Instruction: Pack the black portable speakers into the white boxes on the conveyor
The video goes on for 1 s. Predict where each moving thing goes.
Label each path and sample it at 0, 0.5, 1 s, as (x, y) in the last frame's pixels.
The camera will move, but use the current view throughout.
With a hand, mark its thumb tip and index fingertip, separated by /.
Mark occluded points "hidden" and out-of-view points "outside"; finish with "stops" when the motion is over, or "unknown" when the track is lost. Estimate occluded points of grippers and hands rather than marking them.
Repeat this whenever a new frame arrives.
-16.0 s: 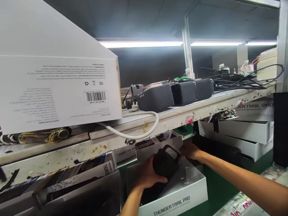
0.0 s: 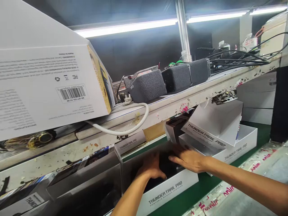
black portable speaker: (158, 170) (151, 174) (150, 177)
clear plastic tray: (164, 165) (156, 170) (155, 174)
white speaker box: (160, 180) (154, 182) (152, 189)
white speaker box: (214, 126) (214, 126) (198, 131)
left hand: (166, 181)/(162, 152) (167, 199)/(158, 175) (166, 198)/(156, 177)
right hand: (170, 159)/(169, 152) (186, 148)/(184, 140) (197, 147)/(203, 149)

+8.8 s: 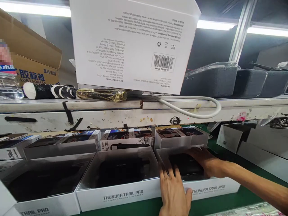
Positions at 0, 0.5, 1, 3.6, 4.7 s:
black portable speaker: (189, 165) (186, 165) (190, 165) (183, 165) (181, 156)
clear plastic tray: hidden hidden hidden (243, 165) (209, 147)
left hand: (193, 186)/(176, 165) (191, 185)/(177, 166) (183, 181)/(179, 166) (193, 178)/(180, 160) (183, 168)/(177, 143)

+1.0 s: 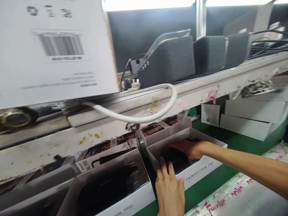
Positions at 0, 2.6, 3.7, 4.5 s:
black portable speaker: (180, 157) (172, 161) (169, 151) (169, 155)
clear plastic tray: hidden (224, 149) (194, 132) (186, 145)
left hand: (177, 177)/(170, 161) (184, 173)/(169, 156) (173, 163)/(163, 137) (171, 172)/(163, 140)

